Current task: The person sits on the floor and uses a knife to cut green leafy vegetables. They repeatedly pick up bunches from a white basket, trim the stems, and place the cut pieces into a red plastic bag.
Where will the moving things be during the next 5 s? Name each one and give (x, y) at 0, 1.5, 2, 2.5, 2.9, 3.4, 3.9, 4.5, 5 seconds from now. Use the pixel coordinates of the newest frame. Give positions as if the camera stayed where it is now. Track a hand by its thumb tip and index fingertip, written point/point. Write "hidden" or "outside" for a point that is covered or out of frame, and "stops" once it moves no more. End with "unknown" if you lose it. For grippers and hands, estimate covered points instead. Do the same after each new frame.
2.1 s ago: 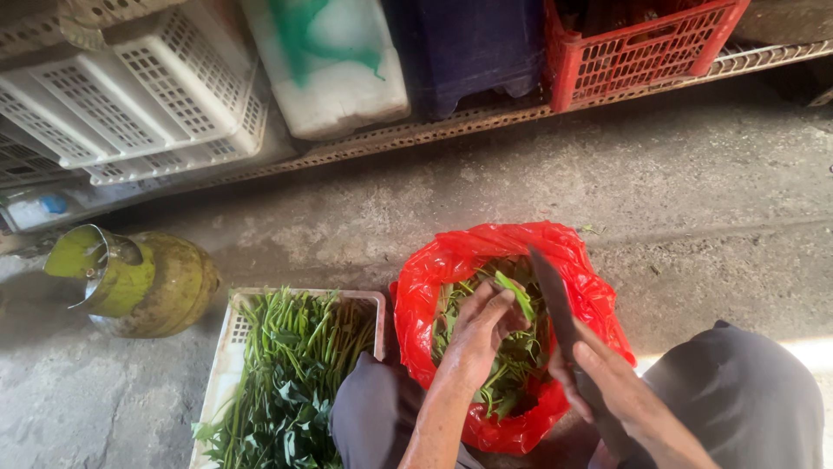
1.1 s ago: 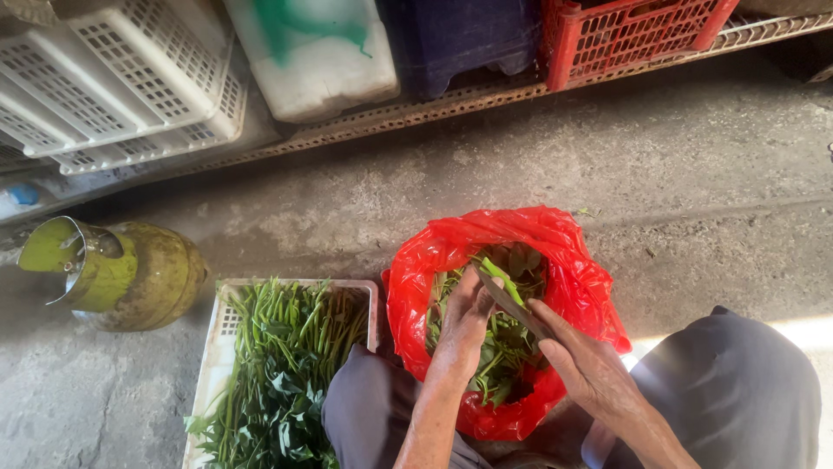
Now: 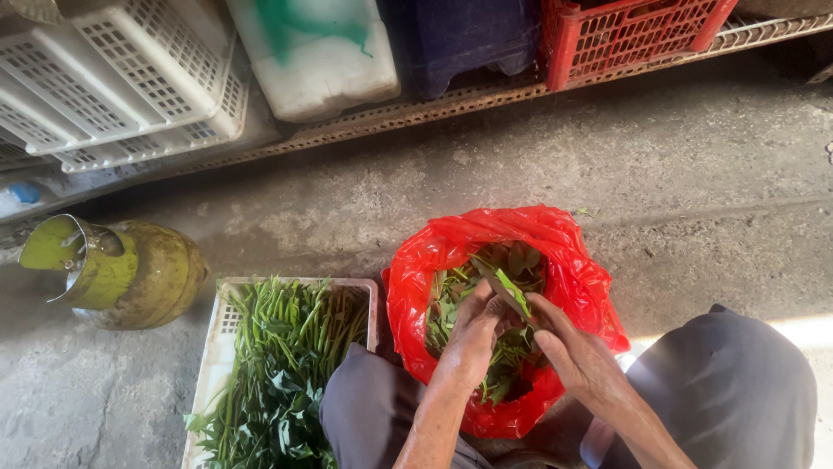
dark-bladed knife: (523, 313) (520, 299) (517, 302) (514, 301) (511, 307) (527, 297) (547, 321) (564, 335) (547, 325)
bunch of green vegetable stems: (510, 292) (512, 289) (505, 292) (503, 296) (500, 311) hidden hidden hidden hidden
bunch of green vegetable stems: hidden hidden hidden hidden hidden hidden hidden (450, 280) (479, 301)
left hand: (509, 288)/(521, 291) (505, 287)/(514, 297) (508, 306)/(503, 285) (507, 307)/(512, 304) (503, 326)/(505, 333) (475, 350)/(469, 359) (463, 304)/(455, 297) (466, 298)/(461, 290) (479, 317)/(482, 321)
right hand: (540, 333)/(536, 295) (531, 319)/(528, 292) (529, 315)/(519, 297) (525, 315)/(518, 298) (518, 309)/(506, 300) (527, 301)/(523, 296) (543, 327)/(551, 313) (570, 344)/(571, 326) (552, 325)/(537, 313)

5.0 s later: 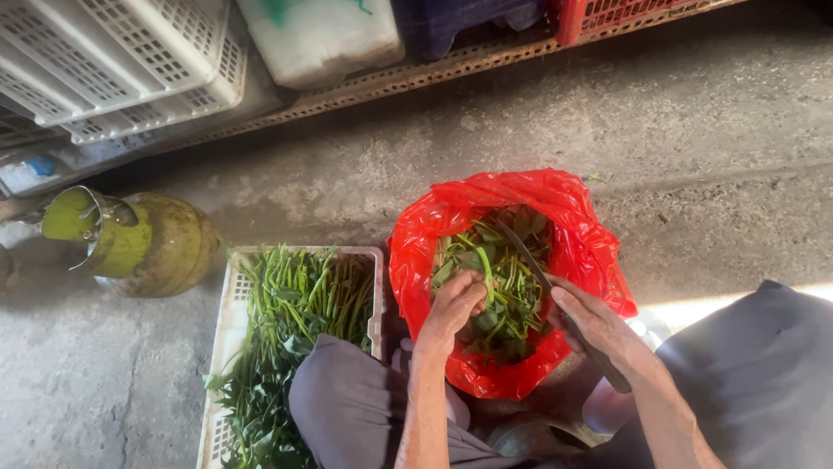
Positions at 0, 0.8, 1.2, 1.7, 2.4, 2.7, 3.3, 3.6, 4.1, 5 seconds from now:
dark-bladed knife: (552, 292) (528, 321) (522, 323) (524, 320) (527, 315) (559, 301) (561, 302) (534, 306) (539, 317) (528, 323)
bunch of green vegetable stems: (484, 270) (483, 268) (493, 272) (495, 270) (491, 270) (496, 290) (500, 289) (514, 309) (516, 293) (511, 275)
left hand: (484, 285)/(488, 289) (492, 285)/(490, 286) (495, 285)/(493, 288) (501, 285)/(498, 287) (503, 284)/(503, 289) (511, 297)/(500, 298) (502, 302)/(489, 278) (514, 302)/(530, 317) (505, 294)/(511, 298) (502, 286)/(503, 290)
right hand: (557, 291)/(542, 280) (546, 340)/(535, 296) (539, 339)/(529, 299) (535, 335)/(529, 295) (542, 333)/(531, 297) (573, 316)/(547, 289) (573, 316)/(550, 288) (551, 328)/(545, 294) (552, 322)/(536, 296) (544, 343)/(538, 301)

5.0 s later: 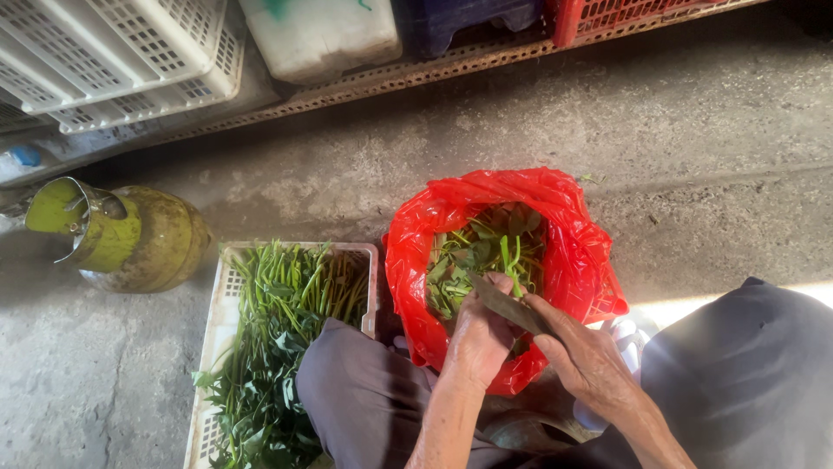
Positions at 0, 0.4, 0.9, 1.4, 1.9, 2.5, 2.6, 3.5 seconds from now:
dark-bladed knife: (526, 319) (525, 316) (522, 306) (525, 310) (522, 303) (509, 300) (507, 299) (510, 277)
bunch of green vegetable stems: (510, 271) (511, 271) (508, 270) (506, 272) (517, 281) (505, 274) (503, 273) (498, 299)
left hand: (502, 282)/(503, 286) (503, 285)/(503, 286) (509, 286)/(514, 286) (496, 279)/(509, 291) (513, 282)/(525, 287) (500, 276)/(511, 277) (498, 277)/(510, 278) (492, 290)/(498, 309)
right hand: (542, 339)/(536, 297) (542, 337)/(539, 297) (540, 326)/(537, 289) (545, 329)/(533, 301) (538, 320)/(535, 286) (521, 316)/(522, 280) (518, 312)/(519, 278) (522, 281)/(502, 271)

